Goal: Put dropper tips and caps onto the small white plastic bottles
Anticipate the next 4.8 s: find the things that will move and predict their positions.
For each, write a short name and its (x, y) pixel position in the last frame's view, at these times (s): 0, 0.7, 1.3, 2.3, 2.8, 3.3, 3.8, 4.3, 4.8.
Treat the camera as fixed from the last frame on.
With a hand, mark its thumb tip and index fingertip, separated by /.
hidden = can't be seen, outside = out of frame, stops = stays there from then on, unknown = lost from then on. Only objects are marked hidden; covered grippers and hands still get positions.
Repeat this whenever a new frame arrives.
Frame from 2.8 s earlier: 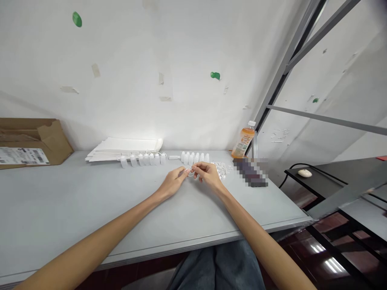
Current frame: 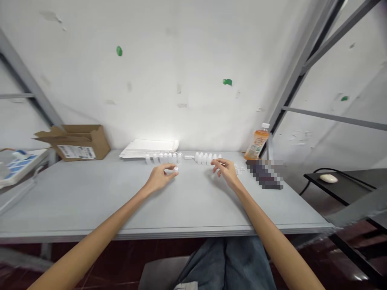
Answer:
small white plastic bottle: (175, 170) (140, 162) stops
small white plastic bottle: (189, 156) (189, 156) (189, 156) (189, 156) (192, 157) (199, 136) (202, 174) stops
left hand: (178, 171)/(177, 169) (145, 164)/(138, 161) (144, 165)/(140, 156) (186, 152)/(189, 152) (190, 161)/(192, 157) (199, 136)/(199, 134) (200, 177)/(202, 174) (200, 177)/(202, 175) (200, 178)/(202, 177)
right hand: (213, 161)/(212, 165) (212, 161)/(212, 170) (211, 162)/(211, 171) (213, 164)/(214, 171) (212, 166)/(215, 173) (241, 156)/(238, 157) (242, 167)/(239, 166) (240, 171)/(241, 171) (238, 175)/(239, 175)

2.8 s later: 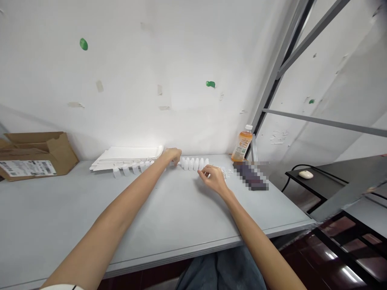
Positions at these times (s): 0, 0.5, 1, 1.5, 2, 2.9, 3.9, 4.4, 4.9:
small white plastic bottle: (178, 163) (184, 140) (188, 181) (188, 183) (189, 185) (185, 184) (183, 181) (183, 178) (183, 177)
left hand: (176, 168)/(178, 162) (184, 140)/(183, 138) (186, 185)/(189, 181) (187, 185)/(189, 182) (187, 186)/(189, 185) (184, 185)/(187, 183) (189, 182)/(188, 178) (187, 180)/(188, 171) (183, 175)/(189, 175)
right hand: (199, 171)/(202, 180) (228, 159)/(225, 160) (229, 170)/(227, 169) (228, 174)/(229, 174) (226, 179)/(227, 178) unknown

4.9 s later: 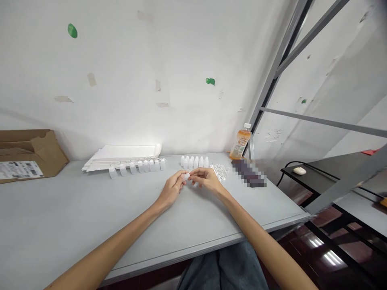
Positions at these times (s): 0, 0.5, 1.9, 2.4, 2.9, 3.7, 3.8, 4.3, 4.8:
small white plastic bottle: (185, 176) (184, 178) (183, 183) (184, 185) (185, 185) (184, 185) (184, 185) (188, 180) (187, 180)
thin translucent dropper tip: (190, 176) (188, 177) (188, 181) (188, 185) (189, 185) (188, 185) (188, 185) (193, 178) (192, 179)
left hand: (185, 174)/(190, 174) (185, 174)/(188, 177) (187, 178)/(186, 183) (187, 179)/(186, 181) (189, 179)/(186, 183) (189, 178)/(186, 182) (189, 178)/(187, 181) (190, 181)/(194, 178) (189, 177)/(191, 181)
right hand: (191, 178)/(190, 176) (191, 177)/(189, 178) (188, 184)/(187, 182) (187, 186)/(187, 184) (188, 186)/(188, 184) (188, 187)/(187, 185) (188, 187)/(188, 184) (193, 177)/(193, 179) (191, 183)/(193, 183)

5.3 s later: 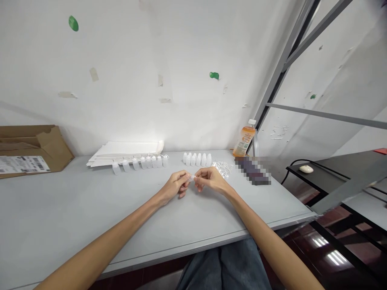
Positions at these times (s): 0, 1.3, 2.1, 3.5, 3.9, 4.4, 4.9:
small white bottle cap: hidden hidden hidden hidden (215, 168) (202, 168) (191, 177)
left hand: (193, 174)/(190, 181) (192, 178)/(193, 181) (191, 180)/(194, 181) (190, 176)/(188, 180) (192, 182)/(189, 182) stops
right hand: (193, 180)/(195, 182) (191, 179)/(193, 182) (192, 178)/(194, 181) (224, 158)/(223, 161) (216, 168)/(214, 169) (206, 164)/(206, 167) (192, 175)/(194, 177)

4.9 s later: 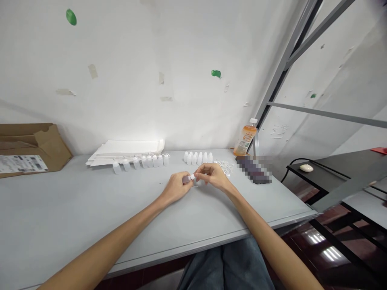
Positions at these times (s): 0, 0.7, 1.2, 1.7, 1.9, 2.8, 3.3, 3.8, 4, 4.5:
small white plastic bottle: (187, 179) (187, 180) (188, 179) (188, 179) (188, 179) (190, 179) (192, 180) (192, 180) (191, 180) (185, 170)
small white bottle cap: (193, 176) (191, 180) (191, 179) (191, 178) (191, 177) (193, 178) (194, 178) (194, 178) (193, 178) (187, 167)
left hand: (192, 181)/(191, 185) (189, 182)/(188, 187) (189, 180)/(189, 186) (189, 181)/(189, 186) (189, 180)/(189, 185) (192, 180)/(190, 185) (191, 181)/(191, 186) (192, 181)/(194, 185) (193, 181)/(192, 186) (196, 173)/(191, 177)
right hand: (194, 175)/(196, 176) (191, 176)/(192, 182) (192, 177)/(192, 180) (192, 176)/(193, 180) (191, 178)/(194, 182) (192, 176)/(197, 183) (193, 174)/(201, 184) (193, 175)/(201, 184) (193, 175)/(198, 183) (197, 168)/(195, 175)

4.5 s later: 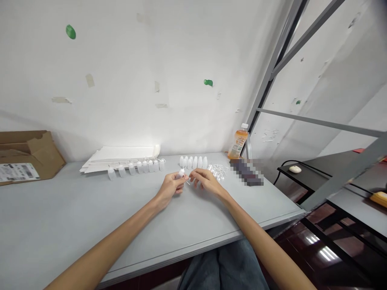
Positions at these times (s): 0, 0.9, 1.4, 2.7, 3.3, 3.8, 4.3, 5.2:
small white plastic bottle: (180, 174) (182, 177) (185, 178) (184, 183) (184, 184) (191, 177) stops
small white bottle cap: (182, 171) (185, 175) (189, 177) (189, 183) (188, 184) (194, 174) stops
left hand: (191, 177)/(186, 181) (187, 171)/(187, 179) (190, 175)/(188, 184) (188, 180)/(189, 187) (188, 182)/(187, 189) (189, 181)/(194, 177) (188, 180)/(193, 179) (188, 179)/(191, 176)
right hand: (192, 172)/(191, 179) (194, 171)/(193, 173) (194, 171)/(192, 174) (190, 179)/(190, 183) (189, 181)/(189, 185) (195, 170)/(195, 174) stops

